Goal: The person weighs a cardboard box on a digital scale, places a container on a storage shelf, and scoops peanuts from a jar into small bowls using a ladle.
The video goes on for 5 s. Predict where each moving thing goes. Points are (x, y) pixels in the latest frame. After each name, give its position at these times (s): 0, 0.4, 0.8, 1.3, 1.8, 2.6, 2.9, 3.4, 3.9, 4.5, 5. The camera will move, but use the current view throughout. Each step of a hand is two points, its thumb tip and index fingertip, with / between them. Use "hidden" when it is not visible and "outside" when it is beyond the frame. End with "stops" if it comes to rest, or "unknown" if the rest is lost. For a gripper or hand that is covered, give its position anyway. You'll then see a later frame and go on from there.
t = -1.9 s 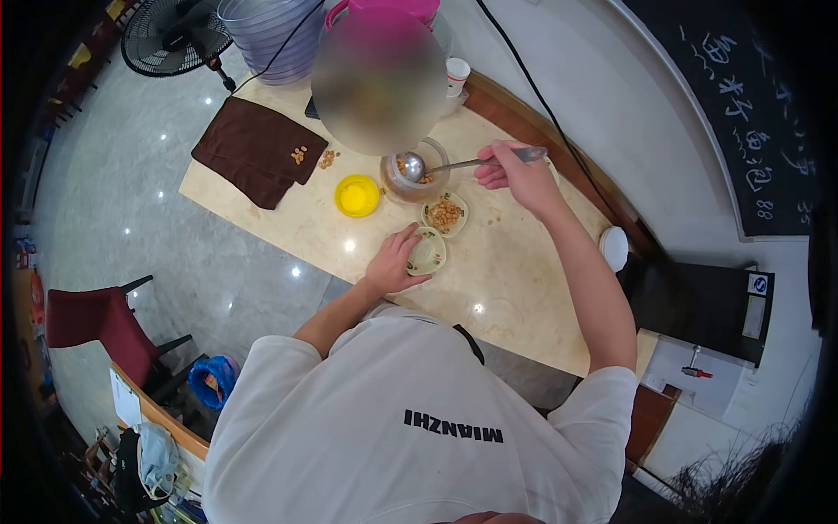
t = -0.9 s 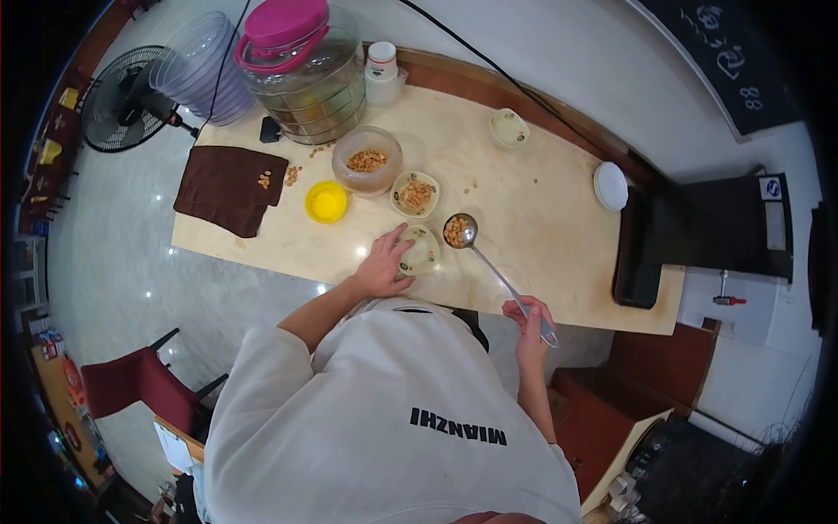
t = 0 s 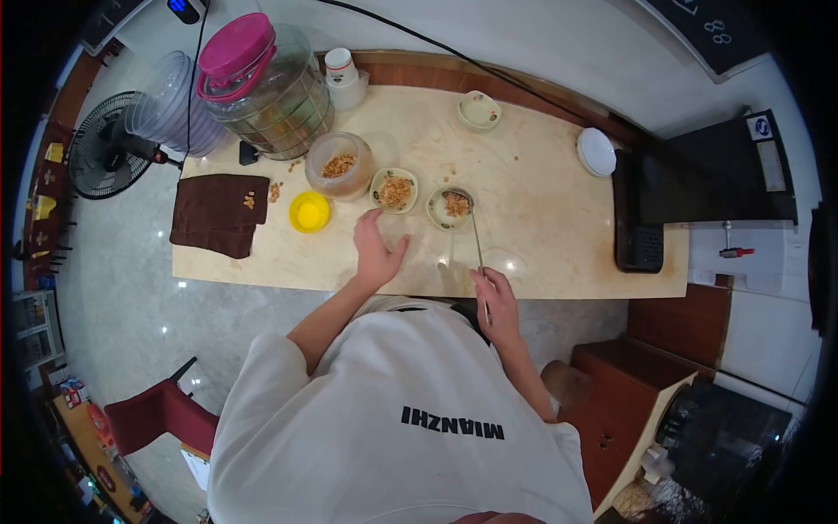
long metal ladle: (478, 246) (480, 243) (495, 244) (511, 253) (530, 259) (573, 257) (586, 252) (557, 237) (485, 203) (373, 118) (356, 122)
clear plastic peanut jar: (339, 165) (342, 157) (366, 122) stops
small pale green patterned bowl: (394, 191) (394, 191) (398, 191) (385, 177) stops
small pale green patterned bowl: (450, 208) (450, 208) (450, 208) (450, 208) (451, 196) (433, 171) stops
small pale green patterned bowl: (478, 111) (478, 111) (478, 111) (478, 111) (478, 111) (481, 110) (480, 108) (450, 220) (391, 280) (358, 184) (358, 163)
left hand: (408, 241)/(386, 209) (366, 205)/(325, 184) (402, 209)/(382, 161) (418, 213)/(418, 163) (439, 220)/(465, 175) (495, 134)/(473, 92) (494, 128)/(472, 89) (471, 239)/(451, 201) (382, 268)/(393, 257) (330, 176)/(350, 170) (337, 150)/(338, 156)
right hand: (481, 288)/(476, 273) (481, 288)/(476, 273) (492, 293)/(489, 278) (505, 300)/(503, 285) (522, 304)/(522, 289) (571, 297)/(568, 284) (584, 290)/(581, 279) (562, 280)/(555, 268) (509, 255)/(496, 240) (398, 135)/(386, 130) (361, 116)/(364, 121)

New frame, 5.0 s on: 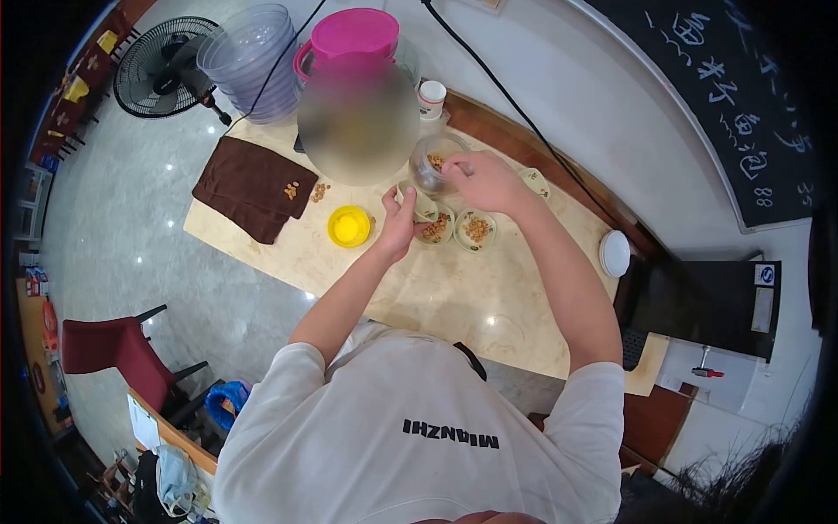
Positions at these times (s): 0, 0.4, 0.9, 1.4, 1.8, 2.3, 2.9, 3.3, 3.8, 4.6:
long metal ladle: (444, 174) (485, 166) (485, 276) (509, 308) (543, 329) (570, 329) (591, 325) (595, 340) (580, 345) (529, 314)
small pale green patterned bowl: (418, 203) (417, 207) (439, 234) (458, 280) (499, 288) (507, 253) stops
small pale green patterned bowl: (536, 183) (536, 183) (536, 183) (536, 183) (536, 183) (536, 183) (536, 183) (532, 187) (539, 188) (448, 267)
left hand: (409, 187)/(401, 188) (402, 193)/(402, 190) (410, 220)/(435, 219) (436, 263)/(454, 267) (484, 279)/(488, 284) (493, 256)/(495, 257) (545, 216)/(530, 179) (531, 204)/(523, 161) (537, 209)/(532, 164) (449, 282)/(434, 250)
right hand: (452, 172)/(450, 175) (525, 159)/(509, 167) (498, 324)/(495, 314) (495, 363)/(496, 352) (531, 376)/(530, 363) (563, 370)/(560, 359) (589, 361)/(584, 351) (588, 373)/(585, 363) (574, 382)/(569, 371) (531, 360)/(527, 346)

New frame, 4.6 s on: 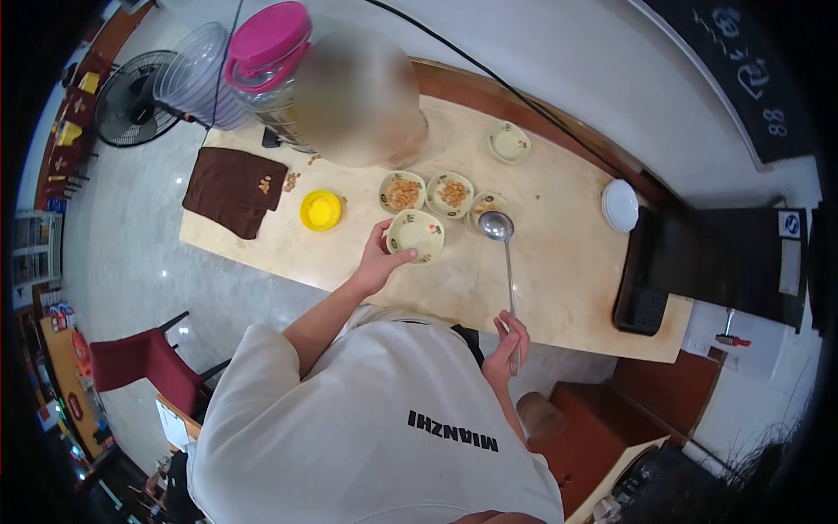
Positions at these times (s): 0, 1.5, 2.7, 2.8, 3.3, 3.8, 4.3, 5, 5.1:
long metal ladle: (509, 280) (404, 129) (461, 271) (463, 277) (474, 285) (497, 282) (560, 306) (582, 318) (578, 310)
small pale green patterned bowl: (415, 237) (393, 177) (393, 249) (391, 250) (389, 239) (393, 239) stops
left hand: (416, 253)/(401, 222) (365, 157)/(368, 166) (364, 230)/(386, 236) (366, 229)/(382, 239) (384, 242)/(360, 223) (400, 252)/(376, 224) (500, 190)/(486, 146) (519, 169)/(503, 124) (524, 172)/(502, 123)
right hand: (515, 333)/(511, 317) (430, 106)/(426, 119) (461, 332)/(458, 322) (463, 335)/(460, 325) (472, 340)/(470, 330) (498, 336)/(495, 322) (558, 353)/(554, 341) (580, 358)/(574, 348) (576, 354)/(570, 343)

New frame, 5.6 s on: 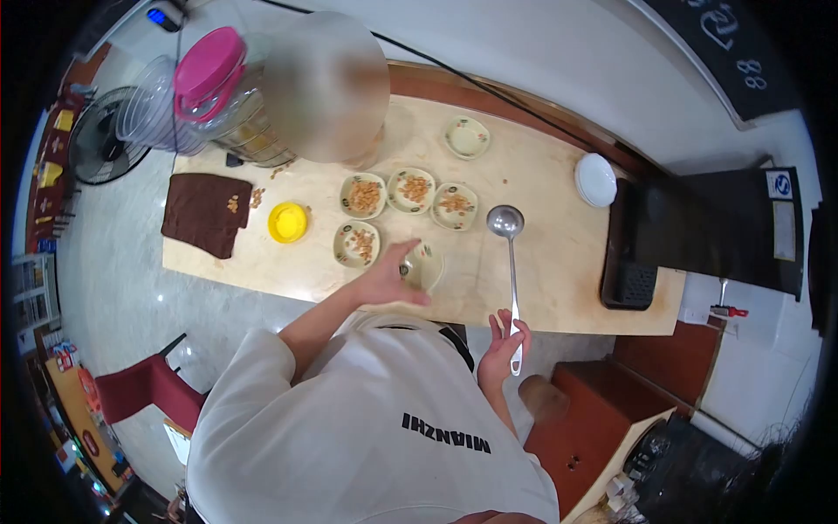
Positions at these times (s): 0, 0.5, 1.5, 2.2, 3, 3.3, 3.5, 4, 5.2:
long metal ladle: (513, 278) (451, 266) (344, 146) (321, 143) (389, 231) (418, 268) (448, 277) (517, 292) (560, 287)
small pale green patterned bowl: (420, 267) (363, 307) (321, 223) (328, 186) (347, 199) (376, 227) (397, 253) (407, 249) (407, 237)
left hand: (425, 295)/(410, 232) (369, 321)/(375, 284) (293, 211)/(315, 206) (302, 179)/(305, 178) (311, 204)/(326, 191) (335, 228)/(363, 215) (364, 253)/(388, 244) (391, 258)/(397, 257) (373, 250)/(369, 248)
right hand: (519, 334)/(514, 319) (474, 327)/(465, 311) (353, 151)/(351, 146) (324, 128)/(336, 135) (427, 282)/(419, 268) (442, 328)/(431, 325) (459, 343)/(455, 332) (530, 346)/(524, 332) (570, 329)/(563, 318)

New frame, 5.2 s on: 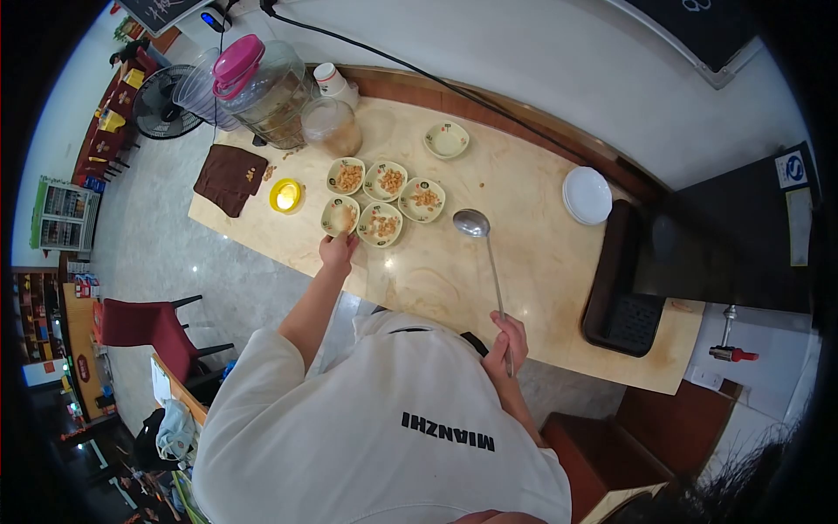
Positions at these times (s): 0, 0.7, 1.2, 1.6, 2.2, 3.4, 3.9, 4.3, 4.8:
long metal ladle: (496, 280) (494, 282) (503, 279) (528, 311) (544, 328) (342, 145) (295, 128) (291, 125) (312, 121)
small pale green patterned bowl: (446, 140) (446, 140) (446, 140) (452, 138) (458, 151) (282, 255) (312, 178) (324, 160) (334, 153)
left hand: (345, 229)/(344, 228) (369, 241)/(370, 237) (400, 209)/(394, 210) (459, 161)/(438, 122) (468, 181)/(445, 139) (268, 221)/(286, 223) (284, 165)/(304, 159) (302, 149)/(307, 148) (315, 138)/(321, 143)
right hand: (502, 331)/(498, 318) (499, 331)/(496, 318) (517, 324)/(510, 313) (531, 353)/(526, 342) (540, 369)/(535, 359) (356, 189)/(358, 183) (305, 140)/(301, 139) (291, 125)/(298, 125) (313, 122)/(315, 124)

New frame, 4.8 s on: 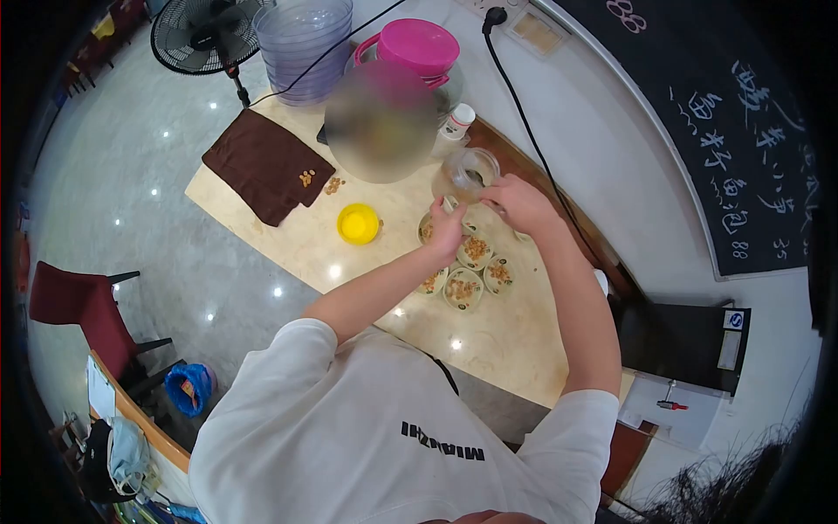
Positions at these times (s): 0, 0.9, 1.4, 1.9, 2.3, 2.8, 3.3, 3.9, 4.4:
long metal ladle: (486, 191) (503, 194) (531, 205) (547, 262) (547, 325) (569, 349) (573, 352) (572, 354) (571, 387)
small pale green patterned bowl: (453, 212) (468, 208) (468, 208) (485, 231) (516, 272) (491, 333) (480, 312) stops
left hand: (463, 200)/(443, 195) (471, 192)/(454, 188) (464, 192)/(453, 187) (470, 211)/(486, 214) (505, 251)/(523, 259) (488, 320)/(492, 320) (475, 318)/(475, 316) (518, 270)/(505, 265) (516, 223)/(504, 217)
right hand: (492, 197)/(485, 195) (505, 197)/(504, 196) (567, 207)/(554, 209) (566, 304)/(560, 297) (532, 370)/(533, 366) (561, 388)/(559, 379) (570, 387)/(566, 379) (570, 389)/(567, 382) (562, 418)/(559, 410)

